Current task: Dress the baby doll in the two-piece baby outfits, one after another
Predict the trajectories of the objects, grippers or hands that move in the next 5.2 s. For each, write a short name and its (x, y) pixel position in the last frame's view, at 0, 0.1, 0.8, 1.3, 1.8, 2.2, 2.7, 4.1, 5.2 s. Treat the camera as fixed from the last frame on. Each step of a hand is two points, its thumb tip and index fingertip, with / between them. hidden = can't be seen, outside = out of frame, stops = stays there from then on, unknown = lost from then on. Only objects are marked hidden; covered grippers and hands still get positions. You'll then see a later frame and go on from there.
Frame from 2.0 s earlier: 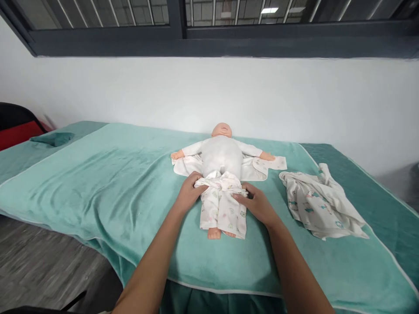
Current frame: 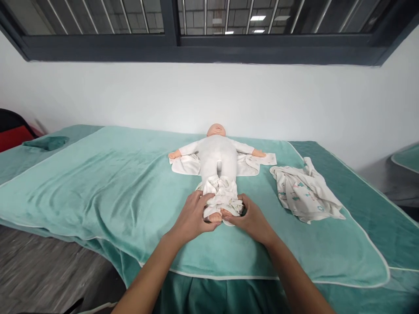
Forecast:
baby doll with white cloth body: (218, 159) (218, 159) (218, 159) (218, 159) (218, 159) (218, 159) (218, 159) (217, 160) (209, 144)
white baby pants with green and pink print: (221, 199) (221, 200) (230, 230) (233, 193) (224, 181) (230, 165) (216, 141) (190, 214) (180, 229)
left hand: (216, 222)/(214, 195) (217, 220)/(214, 199) (217, 227)/(215, 216) (211, 190)/(220, 183) (201, 174)/(203, 166) (188, 97)/(182, 103) (200, 69)/(209, 86) (204, 177)/(194, 165) (191, 131)/(196, 139)
right hand: (223, 213)/(231, 204) (223, 214)/(233, 207) (234, 226)/(223, 222) (238, 170)/(248, 185) (227, 163)/(246, 157) (281, 30)/(274, 94) (240, 57)/(235, 102) (214, 155)/(217, 148) (201, 117)/(208, 120)

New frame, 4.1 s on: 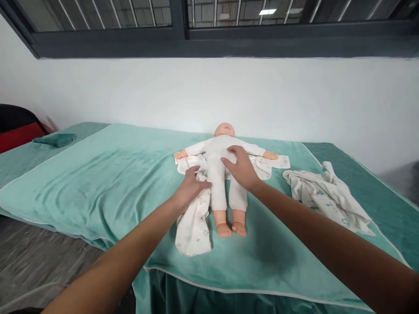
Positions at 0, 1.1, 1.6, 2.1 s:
baby doll with white cloth body: (224, 161) (207, 139) (162, 136) (158, 141)
white baby pants with green and pink print: (194, 216) (184, 231) stops
left hand: (212, 182)/(201, 167) (199, 131)/(203, 139) (155, 131)/(160, 140) (145, 137)/(147, 146)
right hand: (223, 157)/(226, 150) (209, 115)/(216, 119) unknown

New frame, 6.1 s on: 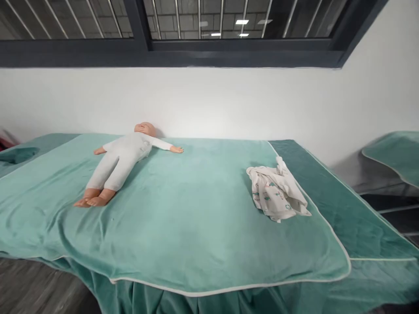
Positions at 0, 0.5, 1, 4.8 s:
white baby shirt with teal print: (282, 188) (282, 188) (282, 188) (234, 172)

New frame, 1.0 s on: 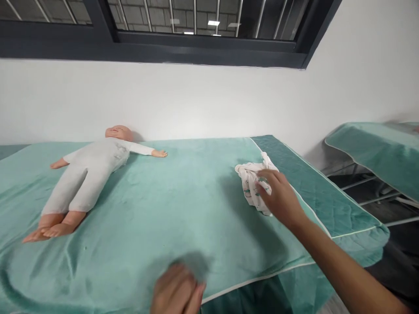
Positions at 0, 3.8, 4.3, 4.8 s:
white baby shirt with teal print: (255, 181) (220, 171) (206, 194) (210, 187)
white baby pants with teal print: (260, 191) (260, 191) (219, 183) (277, 192)
left hand: (202, 260)/(203, 274) (190, 163)/(193, 163) (195, 164)/(204, 162) (185, 163)/(196, 165)
right hand: (257, 184)/(254, 177) (197, 214)/(193, 185) (221, 181)/(223, 178) (275, 185)/(277, 180)

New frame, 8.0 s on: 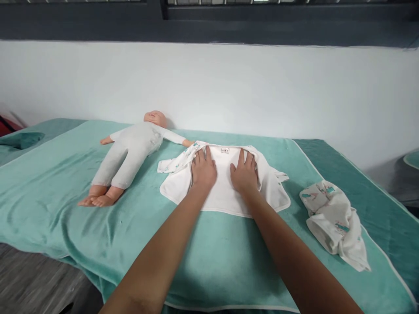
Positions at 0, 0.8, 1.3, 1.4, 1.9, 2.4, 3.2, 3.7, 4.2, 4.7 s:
white baby shirt with teal print: (224, 181) (223, 184) (224, 185) (228, 185) (231, 184) (231, 185) (228, 185) stops
left hand: (212, 160)/(206, 146) (221, 166)/(218, 159) (221, 169)/(214, 161) (221, 169)/(215, 161) (220, 169)/(215, 160) (221, 169)/(215, 160) (204, 163)/(207, 154) (204, 164)/(213, 155) (208, 166)/(212, 156) (210, 165)/(207, 156)
right hand: (234, 164)/(242, 150) (229, 167)/(238, 159) (235, 180)/(230, 171) (264, 171)/(258, 159) (299, 167)/(293, 161) (284, 173)/(279, 171) (214, 168)/(217, 160) (213, 167)/(218, 158) (213, 165)/(218, 156) (213, 162)/(217, 154)

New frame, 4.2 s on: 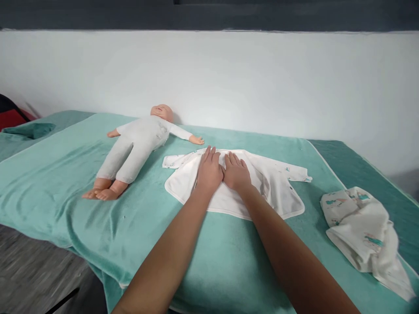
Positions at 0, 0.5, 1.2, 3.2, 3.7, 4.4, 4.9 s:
baby doll with white cloth body: (139, 139) (139, 139) (139, 139) (165, 142) (233, 166) (234, 175) (245, 180)
white baby shirt with teal print: (234, 185) (232, 185) (231, 185) (212, 180) (212, 180) (188, 180) (205, 185)
left hand: (215, 164)/(220, 154) (217, 163)/(215, 154) (223, 173)/(215, 160) (150, 135)/(159, 143) (226, 166)/(226, 165) (207, 168)/(214, 169) (189, 154)/(190, 157)
right hand: (221, 163)/(226, 154) (221, 160)/(225, 152) (231, 164)/(239, 155) (170, 109)/(183, 111) (236, 127)/(245, 125) (197, 151)/(201, 147) (197, 150)/(205, 147)

